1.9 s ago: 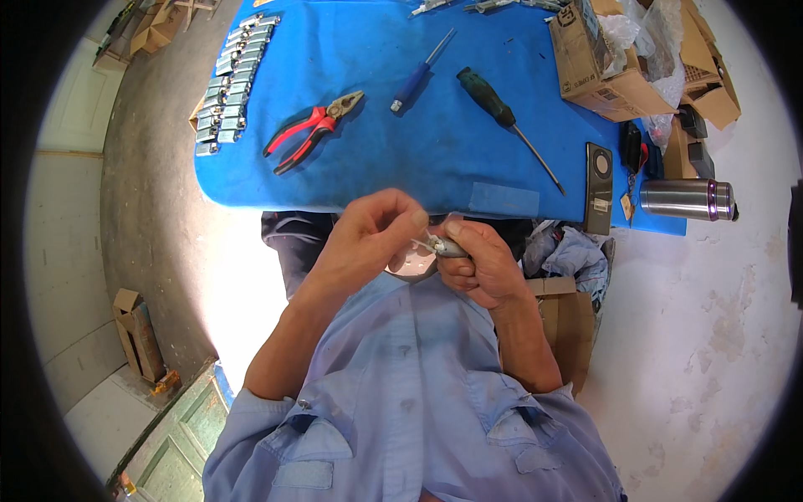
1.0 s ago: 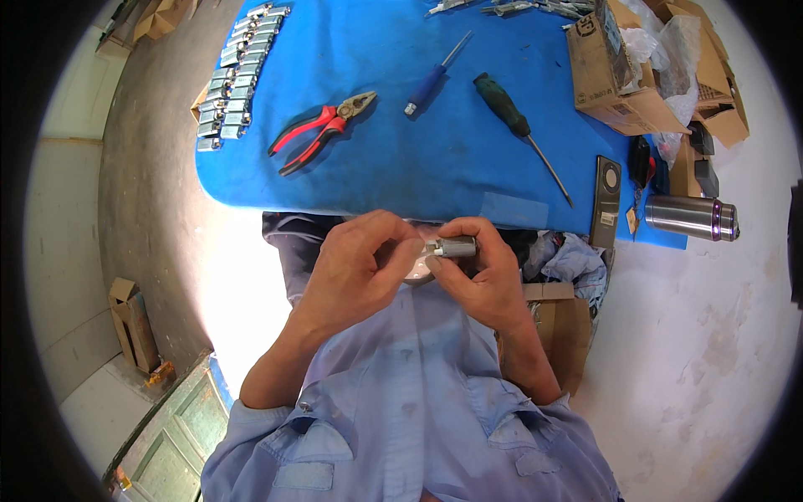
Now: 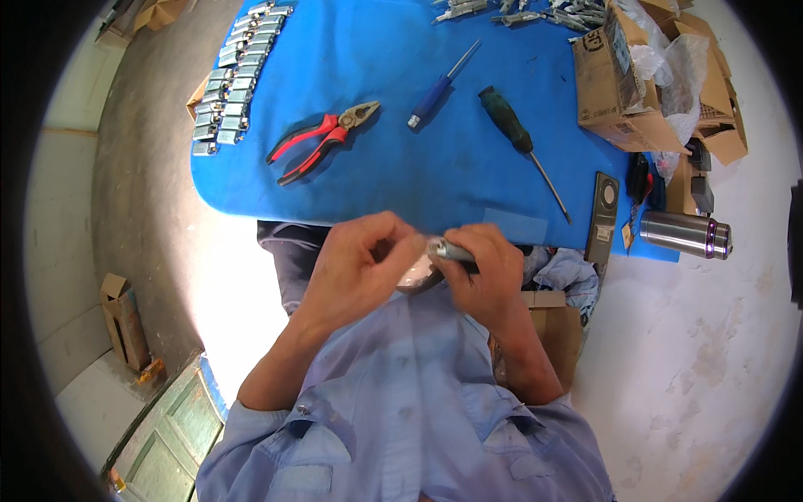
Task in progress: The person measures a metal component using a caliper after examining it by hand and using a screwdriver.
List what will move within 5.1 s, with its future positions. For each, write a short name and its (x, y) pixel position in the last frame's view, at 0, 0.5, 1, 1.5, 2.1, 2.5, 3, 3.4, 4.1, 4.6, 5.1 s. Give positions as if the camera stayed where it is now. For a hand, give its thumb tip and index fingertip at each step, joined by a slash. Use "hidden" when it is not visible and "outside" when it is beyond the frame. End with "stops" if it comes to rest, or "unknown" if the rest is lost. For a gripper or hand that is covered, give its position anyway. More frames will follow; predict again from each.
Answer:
small silver metal housing: (453, 251) (453, 199) (458, 198) (458, 199) stops
green-handled screwdriver: (524, 144) (524, 144) (524, 144) (584, 141) (578, 171) (572, 181) (560, 173) (547, 174) (557, 169) (555, 170) (561, 188)
small two-pronged insert: (433, 247) (434, 192) (437, 192) (435, 192) (438, 196) (438, 195) (438, 195) stops
left hand: (417, 243)/(408, 255) (419, 203)/(421, 189) (422, 208)/(423, 194) (388, 204)/(386, 192) (423, 212)/(426, 203) (423, 212)/(425, 203) (424, 211)/(426, 203) (421, 217)/(428, 206) (426, 213)/(429, 207) (420, 220)/(430, 204) (421, 222)/(431, 205)
right hand: (430, 255)/(447, 236) (443, 210)/(455, 190) (501, 150)/(520, 130) (563, 117)/(584, 104) (681, 132)/(623, 119) (655, 138)/(598, 149) (622, 127)/(580, 141) (543, 115)/(552, 137) (575, 114)/(563, 132) (573, 119)/(563, 132) (599, 150)/(575, 150)

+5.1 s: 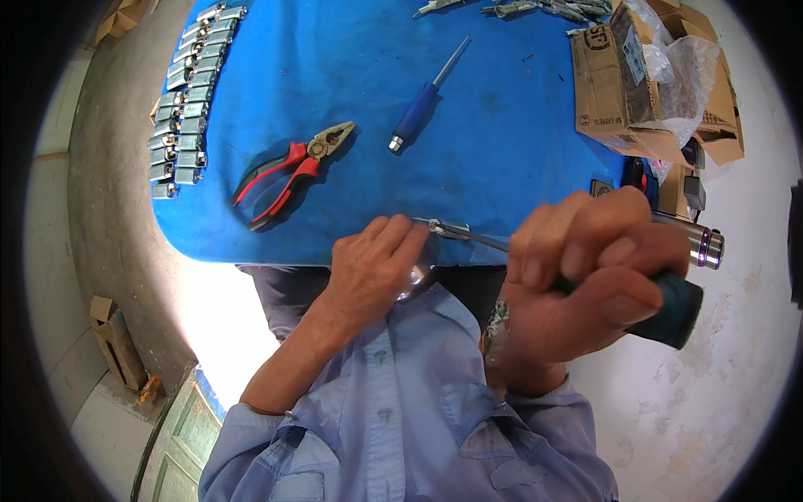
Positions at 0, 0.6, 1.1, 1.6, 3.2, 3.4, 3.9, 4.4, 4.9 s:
green-handled screwdriver: (577, 276) (565, 278) (552, 275) (562, 222) (511, 169) (526, 176) (509, 169) (486, 167) (475, 164)
red and black pliers: (296, 166) (296, 166) (296, 166) (296, 166) (296, 166) (296, 166) (257, 151) (488, 194) hidden
left hand: (407, 250)/(418, 233) (408, 252)/(418, 231) (407, 253)/(419, 232) (410, 253)/(419, 234) (412, 247)/(412, 233) (322, 185)/(295, 145) (255, 174)/(248, 163) (400, 257)/(450, 114) unknown
right hand: (642, 308)/(602, 245) (560, 339)/(574, 256) (561, 302)/(568, 238) (496, 152)/(543, 160) (414, 112)/(469, 128) (427, 116)/(488, 131) (436, 112)/(487, 128) (426, 117)/(481, 121) (413, 126)/(463, 135)

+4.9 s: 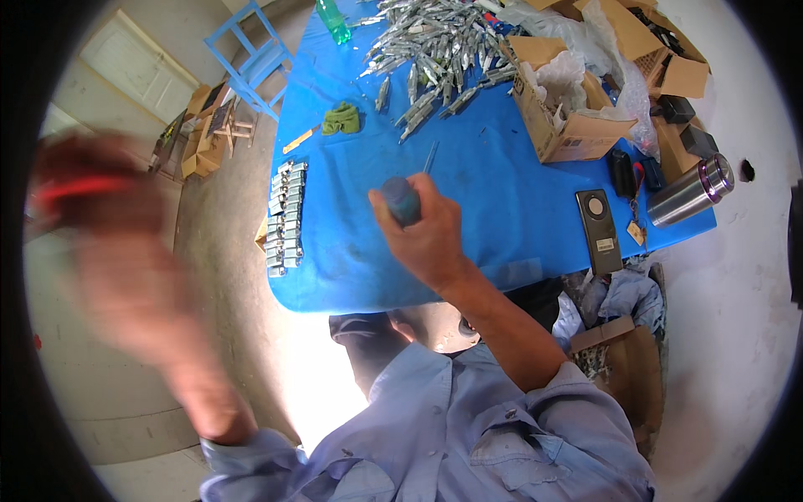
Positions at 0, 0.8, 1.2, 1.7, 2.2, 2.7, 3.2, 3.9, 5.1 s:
small silver metal housing: hidden hidden (540, 356) (540, 356) (539, 326) (535, 284) (500, 295) (500, 286) (499, 271)
green-handled screwdriver: (404, 208) (480, 197) (616, 268) (553, 357) (573, 349) (542, 324) (523, 321) (519, 320) (519, 314)
red and black pliers: (88, 186) (320, 225) (342, 247) (347, 246) (361, 255) stops
small two-pronged insert: hidden hidden hidden hidden hidden (521, 307) (489, 300) (466, 294) (441, 317)
left hand: (149, 197)/(140, 142) (327, 253)/(322, 238) (354, 263)/(338, 247) (358, 257)/(337, 239) (365, 271)/(351, 250) (505, 333)/(497, 312) (481, 306)/(477, 308) (455, 295)/(458, 303) (429, 312)/(439, 321)
right hand: (365, 201)/(392, 197) (446, 167)/(465, 180) (608, 231)/(607, 250) (541, 366)/(544, 351) (549, 349)/(552, 344) (536, 291)/(523, 283) (512, 280)/(503, 283) (512, 270)/(505, 276) (518, 267)/(511, 267)

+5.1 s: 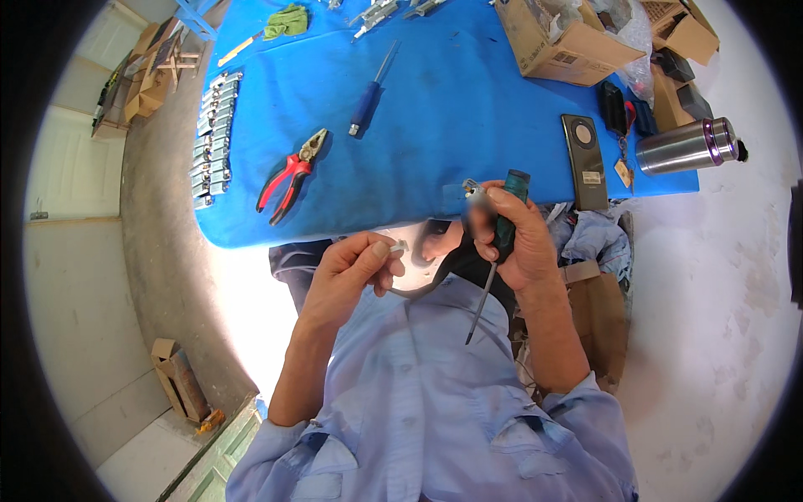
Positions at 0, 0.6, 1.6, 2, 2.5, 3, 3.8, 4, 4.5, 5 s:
small silver metal housing: (473, 192) (472, 191) (460, 186) (418, 216) (372, 224) (345, 228) (335, 253) (350, 269) (375, 273) (383, 282)
green-handled screwdriver: (499, 248) (497, 246) (486, 231) (467, 235) (486, 200) (455, 117) (467, 125) stops
left hand: (382, 242)/(394, 253) (382, 244)/(388, 243) (404, 214)/(399, 194) (413, 227)/(403, 197) (356, 226)/(359, 202) (331, 242)/(334, 215) (334, 264)/(334, 247) (350, 285)/(348, 269) (371, 294)/(368, 281) (370, 293)/(369, 278)
right hand: (496, 190)/(486, 189) (491, 189)/(484, 190) (475, 193)/(464, 186) (434, 220)/(425, 210) (450, 179)/(456, 168) (430, 99)/(439, 73) (389, 227)/(387, 206) (356, 284)/(346, 263) (380, 278)/(371, 266) (387, 287)/(379, 276)

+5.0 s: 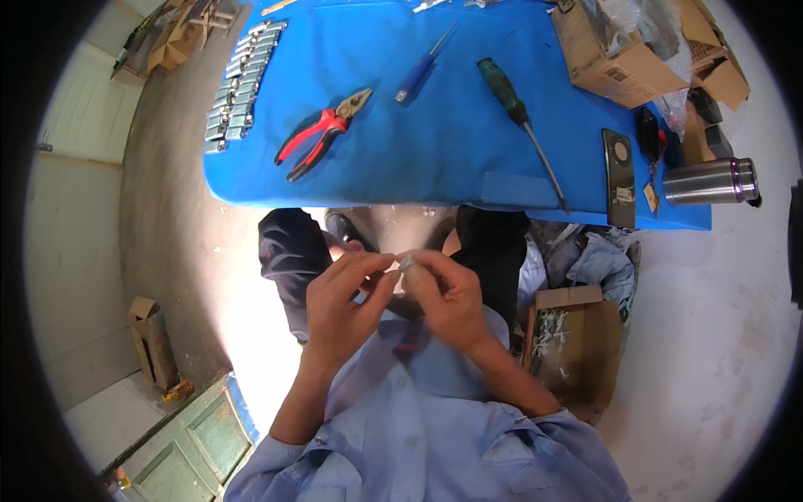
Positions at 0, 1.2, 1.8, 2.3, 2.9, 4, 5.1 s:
small silver metal housing: (405, 265) (398, 283) (403, 277) (394, 287) (407, 276) (408, 280) (409, 307)
left hand: (388, 275)/(390, 258) (378, 286)/(379, 284) (388, 285)/(387, 273) (378, 284)/(377, 281) (385, 281)/(387, 271) (380, 292)/(381, 277) (336, 270)/(335, 273)
right hand: (408, 271)/(400, 259) (400, 294)/(396, 271) (401, 287)/(399, 267) (394, 297)/(392, 275) (400, 282)/(398, 266) (406, 286)/(402, 273) (405, 316)/(400, 293)

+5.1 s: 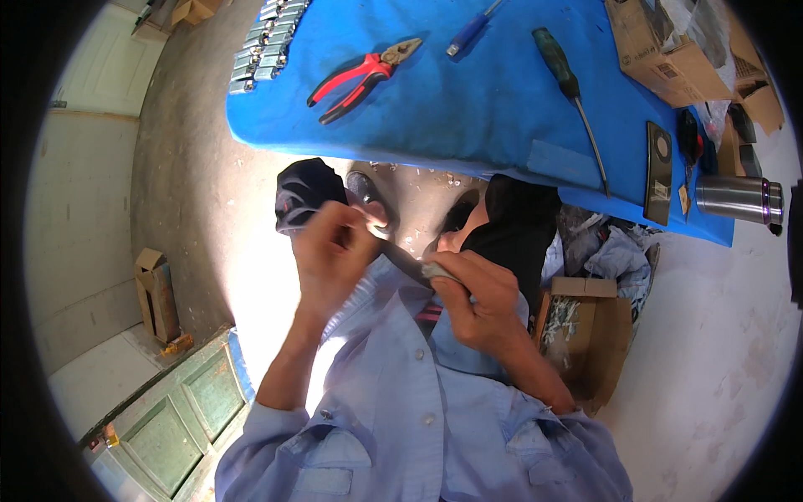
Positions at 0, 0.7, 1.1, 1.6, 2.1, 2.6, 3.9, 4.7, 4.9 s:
small silver metal housing: (438, 271) (446, 246) (444, 251) (443, 246) (441, 247) (439, 253) (435, 256) (430, 253) (429, 256)
left hand: (361, 225)/(360, 228) (398, 242)/(406, 230) (420, 257)/(426, 244) (401, 249)/(407, 233) (420, 256)/(425, 240) (413, 254)/(420, 245) (410, 256)/(407, 254) stops
right hand: (432, 280)/(431, 254) (455, 255)/(431, 233) (441, 265)/(428, 232) (439, 260)/(432, 227) (442, 260)/(436, 227) (432, 268)/(430, 239) (428, 262)/(436, 246) (430, 260)/(434, 251) (429, 264)/(433, 254)

